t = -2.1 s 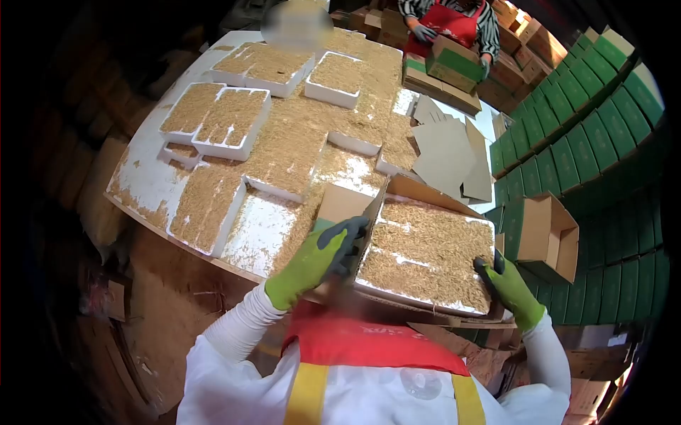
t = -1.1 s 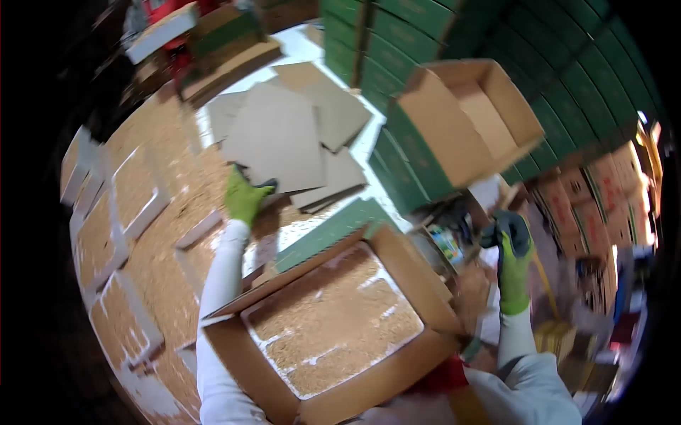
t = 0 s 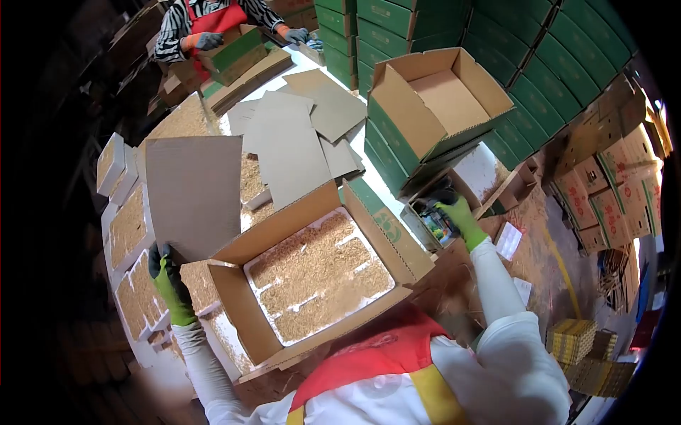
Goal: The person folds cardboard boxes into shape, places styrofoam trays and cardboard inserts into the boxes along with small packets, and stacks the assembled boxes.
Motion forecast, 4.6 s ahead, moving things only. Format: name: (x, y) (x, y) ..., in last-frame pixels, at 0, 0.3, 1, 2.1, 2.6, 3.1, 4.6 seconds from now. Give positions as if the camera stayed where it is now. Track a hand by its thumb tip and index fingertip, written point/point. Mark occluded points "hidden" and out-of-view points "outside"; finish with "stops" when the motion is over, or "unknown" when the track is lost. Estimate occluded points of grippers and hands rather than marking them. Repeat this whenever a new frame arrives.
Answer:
green and brown cardboard box: (311, 276) (311, 276) (311, 276) (304, 281) (347, 76) (446, 77) (440, 76)
grey-brown cardboard sheet: (194, 197) (192, 217) (305, 307) (296, 288) (366, 72) (455, 70) (456, 67)
small printed packet: (434, 210) (419, 196) (437, 190) hidden hidden hidden hidden
green and brown cardboard box: (385, 225) (385, 225) (385, 225) (385, 225) (385, 225) (385, 225) (268, 274)
left hand: (164, 252)/(162, 240) (157, 292)/(146, 276) (278, 349)/(285, 340) (268, 304)/(248, 289) (304, 141)/(321, 123) (397, 89)/(384, 94) (290, 334)/(264, 310)
right hand: (433, 205)/(433, 195) (431, 195)/(433, 186) (438, 193)/(444, 188) (335, 273)/(347, 236) (521, 97)/(513, 88) (499, 113)/(495, 104) (241, 212)/(230, 186)

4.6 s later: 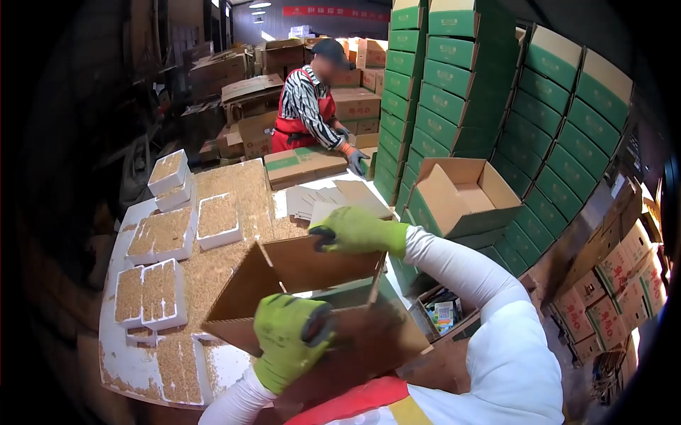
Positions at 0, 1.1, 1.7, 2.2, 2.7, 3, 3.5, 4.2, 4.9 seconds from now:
green and brown cardboard box: (314, 308) (330, 306) (330, 279) (326, 324) (320, 327) (323, 320) (320, 343) (333, 320) (334, 322)
white foam tray of husks: (179, 370) (179, 370) (179, 370) (179, 370) (178, 369) (175, 371) (268, 275) (342, 322) (335, 327)
left hand: (336, 337)/(332, 310) (301, 302)/(283, 266) (320, 335)/(279, 307) (294, 352)/(268, 336) (176, 385)/(180, 406) (168, 389)/(172, 383) (195, 317)/(204, 302) (280, 338)/(258, 309) (323, 253)/(300, 233)
right hand: (322, 254)/(316, 237) (329, 212)/(338, 183) (415, 256)/(400, 278) (394, 275)/(392, 241) (352, 289)/(350, 259) (358, 287)/(351, 259) (370, 260)/(354, 239) (381, 310)/(390, 299) (437, 295)/(441, 282)

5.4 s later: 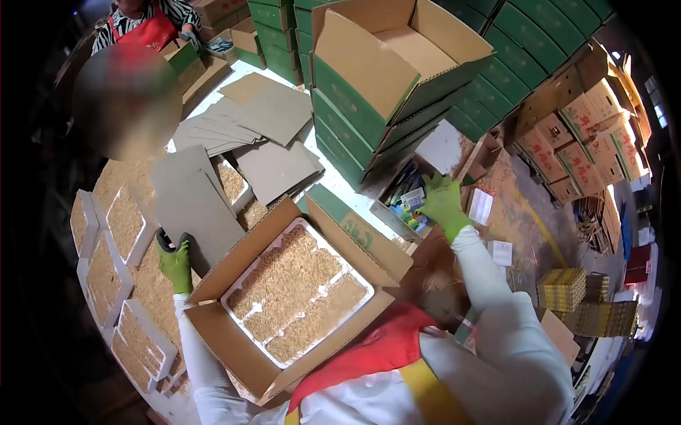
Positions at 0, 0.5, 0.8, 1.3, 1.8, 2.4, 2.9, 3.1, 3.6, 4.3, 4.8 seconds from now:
green and brown cardboard box: (293, 297) (293, 297) (293, 297) (290, 289) (240, 248) (408, 18) (400, 16) stops
grey-brown cardboard sheet: (195, 207) (148, 256) (261, 324) (287, 304) (216, 280) outside hidden hidden hidden hidden hidden
small printed packet: (414, 199) (306, 276) hidden hidden hidden hidden hidden hidden hidden hidden hidden
green and brown cardboard box: (356, 232) (356, 232) (356, 232) (356, 232) (356, 232) (356, 232) (309, 277) (307, 280) (287, 291) (267, 275) (261, 260)
left hand: (183, 236)/(166, 228) (164, 296)/(140, 285) (320, 362)/(322, 347) (267, 340)/(225, 322) (219, 309)/(219, 283) (379, 35)/(336, 43) (222, 322)/(207, 318) (293, 375)/(257, 365) (188, 367)/(153, 344) outside/(170, 421) (253, 356)/(233, 327)
right hand: (421, 205)/(426, 180) (343, 284)/(326, 265) (369, 226)/(362, 207) (331, 267)/(325, 232) (317, 213)/(299, 178) (481, 71)/(480, 63) (419, 203)/(410, 178) (376, 271)/(376, 229) (261, 273)/(246, 245) (193, 275)/(183, 254) (346, 357)/(299, 316)

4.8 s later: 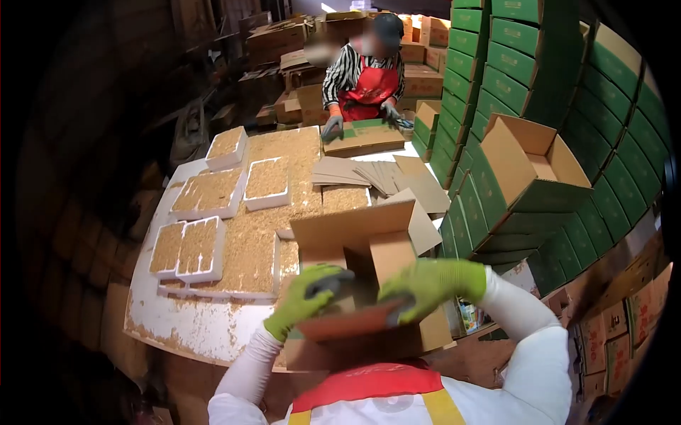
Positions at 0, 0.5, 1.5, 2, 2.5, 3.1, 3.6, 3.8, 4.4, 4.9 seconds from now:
green and brown cardboard box: (356, 274) (363, 282) (393, 309) (406, 313) (386, 316) (326, 339) (325, 325) (325, 330) (376, 318) (375, 315)
white foam tray of husks: (249, 260) (249, 260) (249, 260) (247, 261) (250, 241) (396, 300) (383, 298) (384, 297) (375, 321) (368, 322)
left hand: (335, 297)/(341, 273) (331, 273)/(270, 243) (324, 351)/(305, 327) (247, 269)/(242, 299) (218, 266)/(225, 259) (305, 311)/(301, 280) (303, 310)/(298, 281) (299, 309)/(297, 280) (303, 287)/(296, 260) (379, 233)/(374, 203)
right hand: (398, 329)/(384, 295) (385, 253)/(380, 215) (415, 277)/(421, 243) (397, 281)/(402, 253) (400, 274)/(396, 245) (459, 286)/(448, 271) (427, 260)/(417, 254) (425, 254)/(417, 246) (411, 300)/(417, 283) (375, 325)/(362, 295)

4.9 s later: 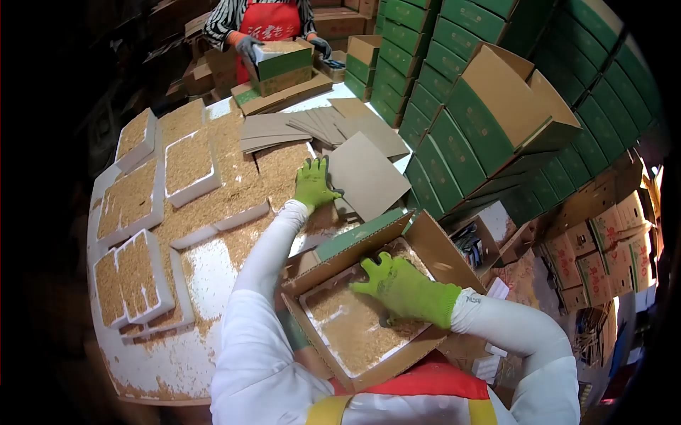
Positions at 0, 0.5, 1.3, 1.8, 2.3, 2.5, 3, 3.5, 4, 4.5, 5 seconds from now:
green and brown cardboard box: (375, 303) (375, 303) (375, 303) (375, 303) (375, 303) (375, 303) (375, 303) (375, 288) (539, 50) (527, 71) (527, 71)
grey-brown cardboard sheet: (365, 176) (321, 176) (274, 223) (429, 294) (384, 306) (393, 324) (393, 324) (368, 296) (562, 42) hidden hidden
green and brown cardboard box: (305, 359) (305, 359) (305, 359) (305, 359) (305, 359) (305, 359) (305, 359) (305, 359) (305, 359) (305, 359) (378, 309)
left hand: (339, 194)/(324, 158) (278, 176)/(277, 166) (216, 317)/(198, 281) (392, 393)/(385, 351) (338, 367)/(337, 360) (339, 378)/(341, 355) (311, 369)/(270, 338) (324, 322)/(316, 306) (526, 57)/(514, 59) (478, 96)/(470, 111) (334, 384)/(277, 370)
right hand: (384, 317)/(355, 285) (512, 240)/(514, 224) (483, 246)/(485, 234) (496, 249)/(492, 231) (445, 301)/(431, 296) (474, 262)/(468, 247) (471, 255)/(465, 218) (432, 270)/(414, 235) (552, 128)/(550, 121) (557, 144)/(560, 136) (426, 291)/(445, 258)

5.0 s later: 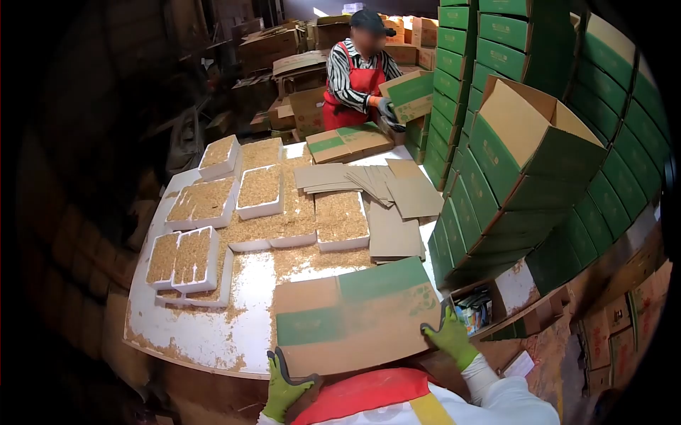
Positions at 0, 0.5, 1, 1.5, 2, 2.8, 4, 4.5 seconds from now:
green and brown cardboard box: (356, 317) (324, 316) (277, 312) (336, 320) (312, 314) (258, 287) (275, 294) (263, 290)
white foam tray of husks: (196, 258) (196, 258) (196, 258) (196, 258) (196, 258) (196, 258) (189, 248) (249, 236)
left hand: (313, 381)/(273, 351) (314, 294)/(312, 247) (354, 328)/(351, 297) (336, 332)/(343, 307) (330, 301)/(330, 276) (321, 324)/(284, 280) (188, 251)/(185, 278) (223, 287)/(216, 270)
right hand: (419, 331)/(446, 307) (378, 260)/(384, 241) (350, 242)/(348, 224) (317, 257)/(300, 222) (358, 302)/(341, 279) (439, 257)/(416, 270) (368, 268)/(368, 241) (358, 260)/(352, 235)

